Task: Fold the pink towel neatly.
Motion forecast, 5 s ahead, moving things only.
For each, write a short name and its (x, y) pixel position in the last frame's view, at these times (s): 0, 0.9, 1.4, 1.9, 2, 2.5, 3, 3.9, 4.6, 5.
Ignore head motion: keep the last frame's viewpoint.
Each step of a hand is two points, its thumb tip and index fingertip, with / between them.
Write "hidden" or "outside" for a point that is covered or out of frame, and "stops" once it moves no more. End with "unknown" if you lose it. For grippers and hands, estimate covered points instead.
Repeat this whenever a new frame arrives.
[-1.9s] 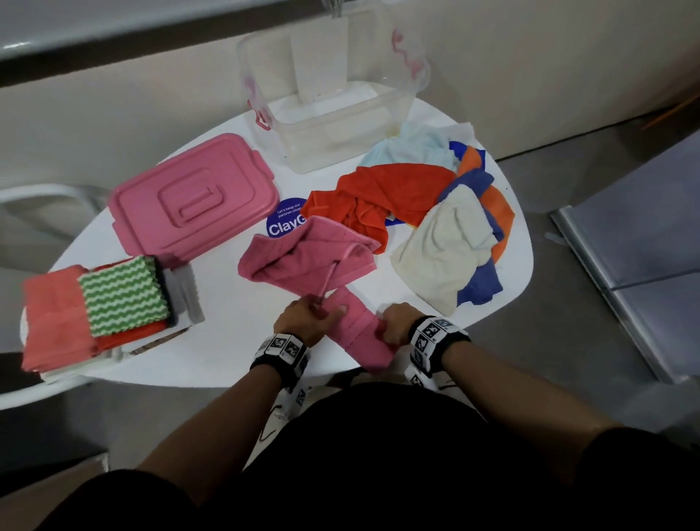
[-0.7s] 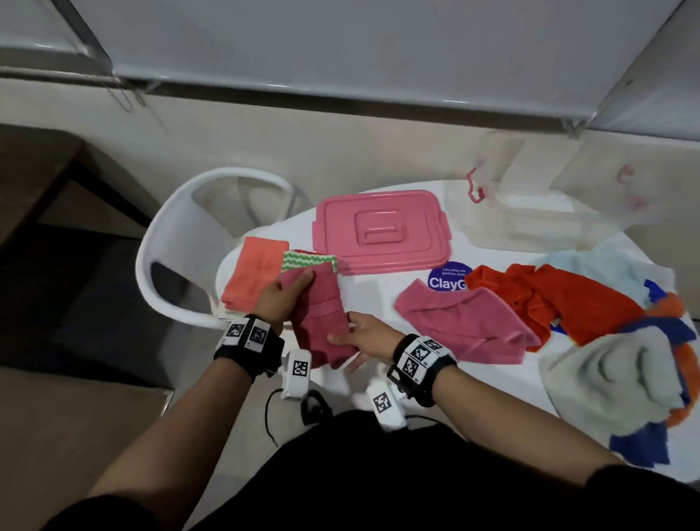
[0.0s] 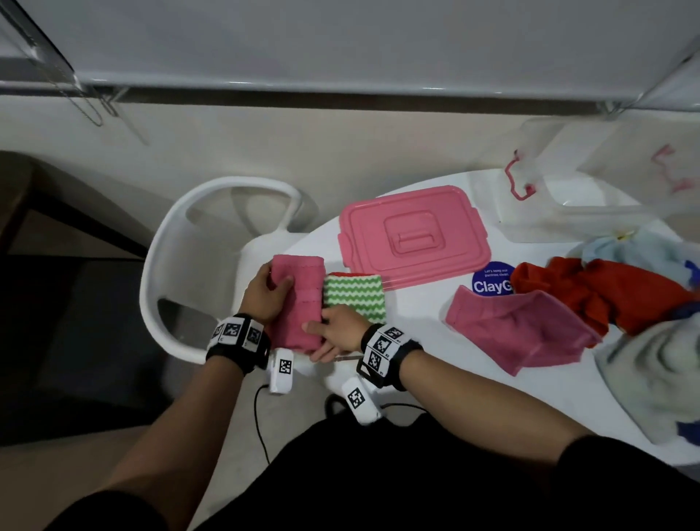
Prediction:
pink towel: (522, 327) (522, 327) (528, 329) (513, 387) (523, 377) (585, 346) (603, 260) (499, 393) (482, 373) (484, 373)
left hand: (292, 277)/(281, 266) (315, 295)/(306, 267) (397, 300)/(393, 289) (505, 368)/(490, 365) (519, 341)/(504, 352) (605, 281)/(601, 318) (512, 218)/(523, 212) (468, 412)/(446, 410) (432, 333)/(421, 344) (444, 361)/(410, 348)
right hand: (303, 326)/(307, 328) (331, 320)/(336, 285) (479, 345)/(496, 316) (518, 381)/(512, 354) (527, 387)/(519, 363) (605, 324)/(621, 306) outside (563, 429)/(548, 426) (549, 353)/(545, 357) (530, 397)/(536, 389)

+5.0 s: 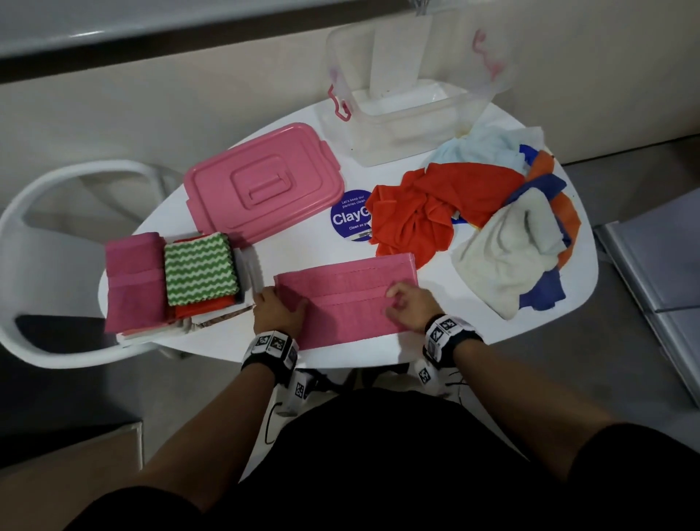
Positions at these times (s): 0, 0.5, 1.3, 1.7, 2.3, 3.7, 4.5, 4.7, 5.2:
pink towel: (347, 300) (356, 323) (369, 320) (374, 317) (402, 314) (416, 304) (427, 305) (432, 314) (372, 295)
left hand: (307, 299)/(277, 296) (314, 325)/(304, 320) (334, 305)/(336, 293) (340, 298)/(345, 287) (366, 298)/(357, 297) (393, 288)/(392, 286) (412, 284)/(390, 275) (422, 298)/(404, 289) (344, 246)/(348, 256)
right hand: (388, 310)/(392, 302) (398, 322)/(396, 291) (397, 313)/(384, 299) (386, 319)/(377, 307) (381, 324)/(395, 327) (406, 305)/(407, 312) (452, 305)/(457, 293) (447, 310)/(450, 293) (371, 265)/(368, 272)

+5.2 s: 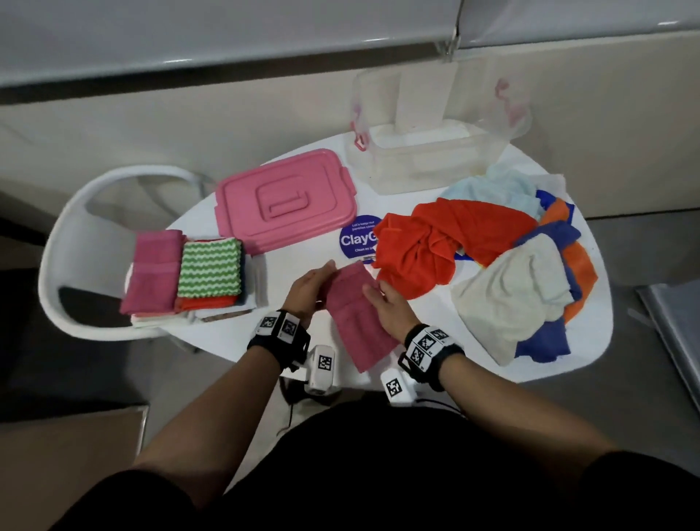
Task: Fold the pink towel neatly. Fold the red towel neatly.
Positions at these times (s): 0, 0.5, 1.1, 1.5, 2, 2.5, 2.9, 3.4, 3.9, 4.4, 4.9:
pink towel: (358, 314) (186, 275) (144, 265) stops
red towel: (413, 254) (413, 254) (413, 254) (413, 254) (413, 254) (414, 248) (414, 276) (432, 276) (417, 280) (351, 320) (333, 311)
left hand: (338, 263)/(343, 274) (176, 249)/(174, 247) (135, 258)/(126, 237) (173, 261)/(169, 235) (150, 245)/(150, 223) (286, 263)/(292, 262) (359, 308)/(367, 273) (418, 235)/(415, 240) (357, 280)/(334, 293) (299, 277)/(294, 271) (272, 266)/(275, 264)
right hand: (362, 285)/(360, 292) (204, 271)/(205, 263) (156, 268)/(161, 262) (192, 276)/(201, 253) (210, 252)/(217, 230) (383, 289)/(379, 264) (390, 314)/(385, 299) (464, 235)/(445, 243) (479, 219)/(489, 226) (410, 269)/(411, 267) (394, 272)/(401, 275)

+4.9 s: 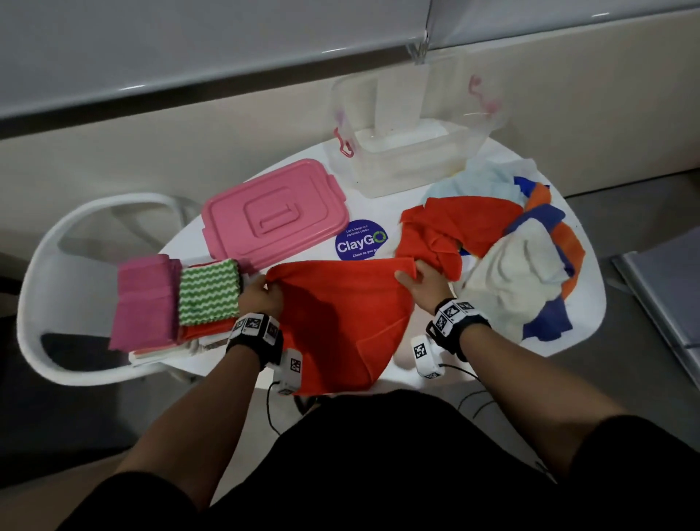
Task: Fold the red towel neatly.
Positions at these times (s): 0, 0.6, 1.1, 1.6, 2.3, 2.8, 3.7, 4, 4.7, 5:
red towel: (341, 320) (341, 322) (334, 321) (338, 325) (347, 332) (349, 332) (344, 320) (345, 326) stops
left hand: (273, 282)/(275, 280) (307, 307)/(292, 299) (301, 309)/(278, 276) (334, 373)/(326, 362) (303, 356)/(299, 355) (289, 319)/(287, 322) (302, 311)/(282, 292) (333, 340)/(334, 313) (308, 328)/(286, 309) (311, 329)/(275, 320)
right hand: (397, 273)/(402, 274) (393, 365)/(382, 355) (389, 353)/(384, 350) (394, 366)/(392, 362) (404, 344)/(400, 340) (408, 309)/(413, 309) (388, 321)/(378, 310) (386, 347)/(383, 295) (402, 357)/(406, 302) (409, 356)/(413, 299)

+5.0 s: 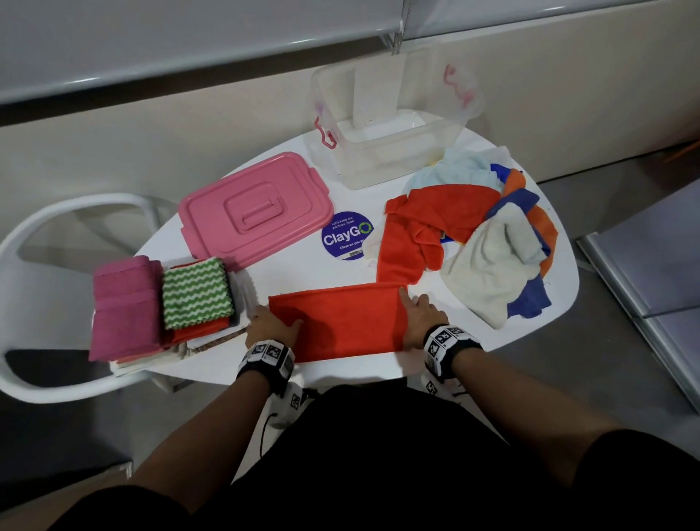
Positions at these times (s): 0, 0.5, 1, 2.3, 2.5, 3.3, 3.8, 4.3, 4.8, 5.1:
red towel: (339, 321) (341, 324) (365, 319) (372, 305) (366, 306) (388, 313) (390, 314) (391, 313) (373, 309) (302, 308)
left hand: (303, 323)/(265, 317) (298, 327)/(272, 310) (343, 319)/(341, 303) (342, 290)/(329, 285) (341, 310)/(351, 287) (357, 298)/(350, 293) (369, 302)/(347, 301) (379, 304)/(355, 313) (362, 295)/(347, 281) (277, 278)/(260, 274)
right hand: (402, 342)/(403, 286) (386, 335)/(379, 294) (356, 317)/(352, 314) (343, 341)/(354, 318) (372, 329)/(374, 319) (413, 318)/(422, 309) (409, 314)/(423, 308) (416, 339)/(404, 328) (383, 321)/(375, 316) (327, 324)/(310, 310)

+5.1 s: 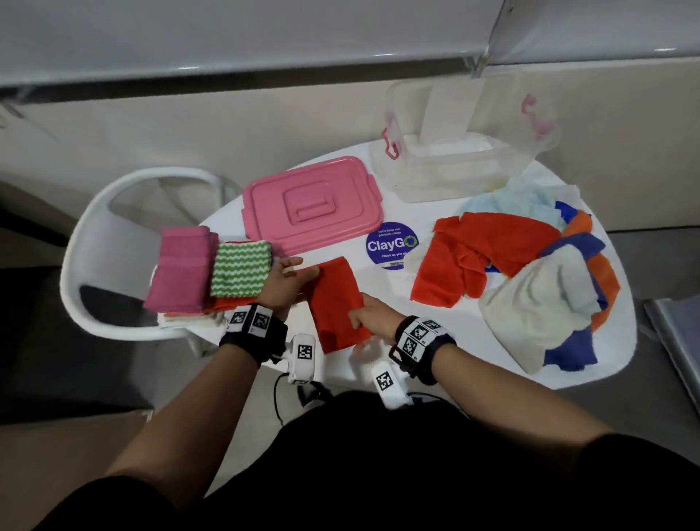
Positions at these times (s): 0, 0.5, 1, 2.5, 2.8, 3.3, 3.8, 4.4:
red towel: (335, 304) (183, 258) (182, 260) (180, 267) stops
red towel: (455, 259) (455, 259) (455, 259) (430, 273) (457, 284) (486, 257) (395, 218) (377, 343)
left hand: (317, 271)/(303, 264) (171, 247)/(165, 241) (184, 253)/(188, 235) (391, 301)/(392, 265) (442, 282)/(439, 243) (424, 221)/(430, 213) (348, 186)/(340, 176) (313, 391)/(310, 380)
right hand: (355, 325)/(342, 308) (210, 281)/(210, 277) (188, 290)/(196, 286) (410, 275)/(409, 276) (457, 243)/(450, 250) (523, 243)/(535, 202) (504, 193)/(498, 183) (430, 372)/(430, 375)

